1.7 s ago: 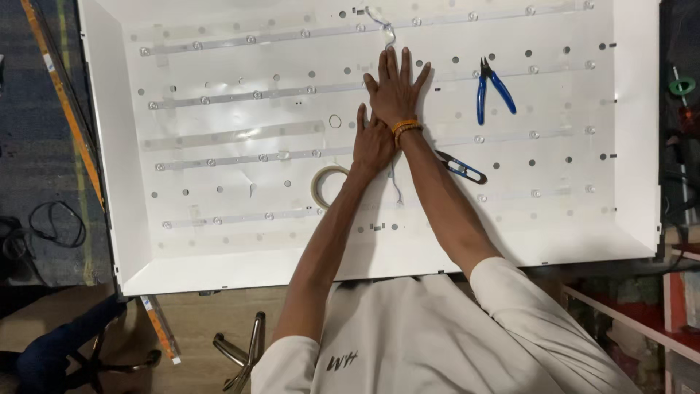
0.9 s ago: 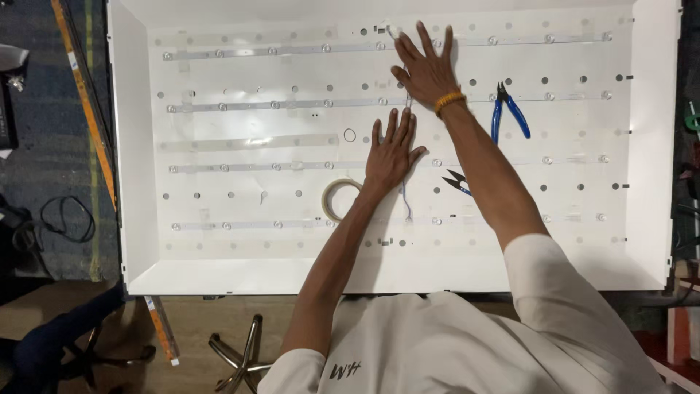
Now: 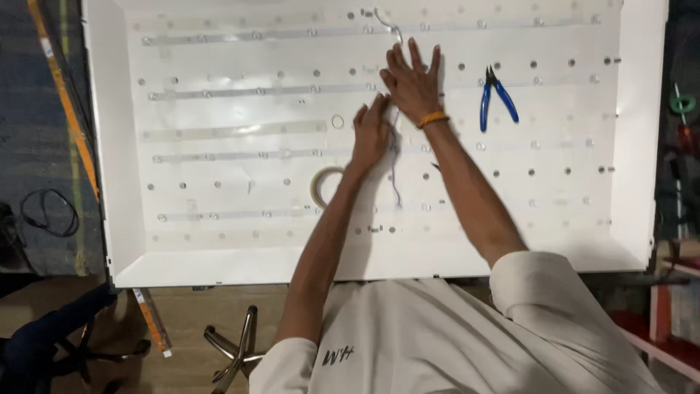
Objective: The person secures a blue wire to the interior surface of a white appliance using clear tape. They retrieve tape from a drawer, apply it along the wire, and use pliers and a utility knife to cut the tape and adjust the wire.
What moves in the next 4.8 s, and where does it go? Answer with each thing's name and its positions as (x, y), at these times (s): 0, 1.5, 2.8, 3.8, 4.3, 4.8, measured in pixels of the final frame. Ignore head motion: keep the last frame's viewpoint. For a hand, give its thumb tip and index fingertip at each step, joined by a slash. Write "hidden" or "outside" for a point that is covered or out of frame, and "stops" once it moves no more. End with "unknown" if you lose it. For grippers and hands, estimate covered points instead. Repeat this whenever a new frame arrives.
left hand: (384, 121)/(385, 96) (383, 244)/(393, 228) (375, 235)/(393, 211) (378, 234)/(391, 211) (389, 229)/(402, 204) (393, 230)/(405, 208)
right hand: (383, 73)/(389, 55) (423, 242)/(416, 226) (408, 238)/(404, 221) (395, 229)/(404, 207) (408, 222)/(408, 205) (409, 200)/(408, 201)

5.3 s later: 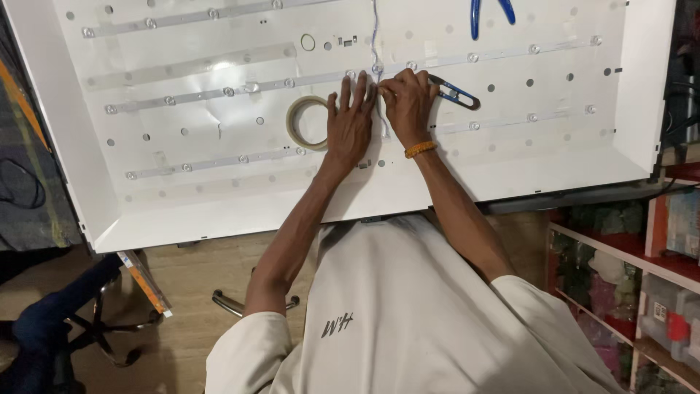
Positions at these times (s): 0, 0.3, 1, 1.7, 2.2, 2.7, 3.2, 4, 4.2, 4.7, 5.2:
roll of clear tape: (311, 123) (311, 123) (311, 123) (299, 117) (307, 142) (406, 111) (417, 101) outside outside outside outside
blue-handled cutting pliers: (489, 9) (489, 9) (489, 9) outside outside (426, 121) (456, 113) outside outside outside outside
blue and black thread snips: (453, 93) (453, 93) (460, 94) outside outside (431, 117) (459, 116) hidden hidden hidden hidden
left hand: (363, 113)/(371, 82) (363, 105)/(374, 73) (361, 101)/(368, 75) (310, 142)/(306, 133) (306, 151)/(315, 154) (396, 128)/(404, 124) (413, 114)/(417, 98) (316, 118)/(316, 116) (331, 129)/(327, 126) (332, 128)/(330, 123) (327, 133)/(327, 129)
right hand: (381, 89)/(381, 89) (385, 89)/(381, 83) (412, 97)/(413, 75) (475, 7)/outside outside (401, 126)/(416, 111) (438, 113)/(431, 114) outside outside outside outside

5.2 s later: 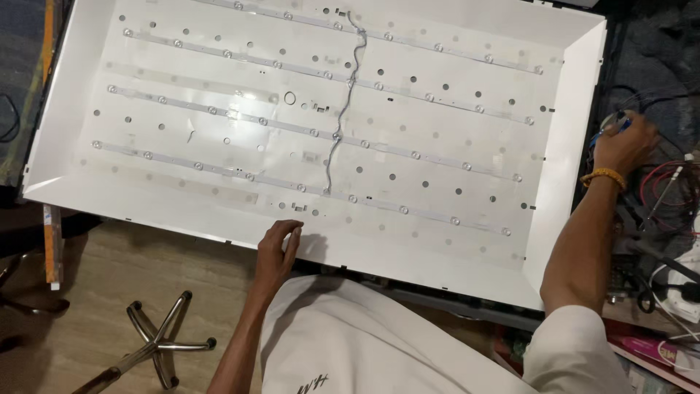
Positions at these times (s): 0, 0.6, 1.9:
small rubber band: (290, 97) (290, 97) (342, 106)
left hand: (297, 228)/(299, 223) (288, 238)/(292, 231) (346, 122)/(338, 119)
right hand: (617, 125)/(626, 116) (503, 210)/(509, 202) (352, 246)/(360, 232)

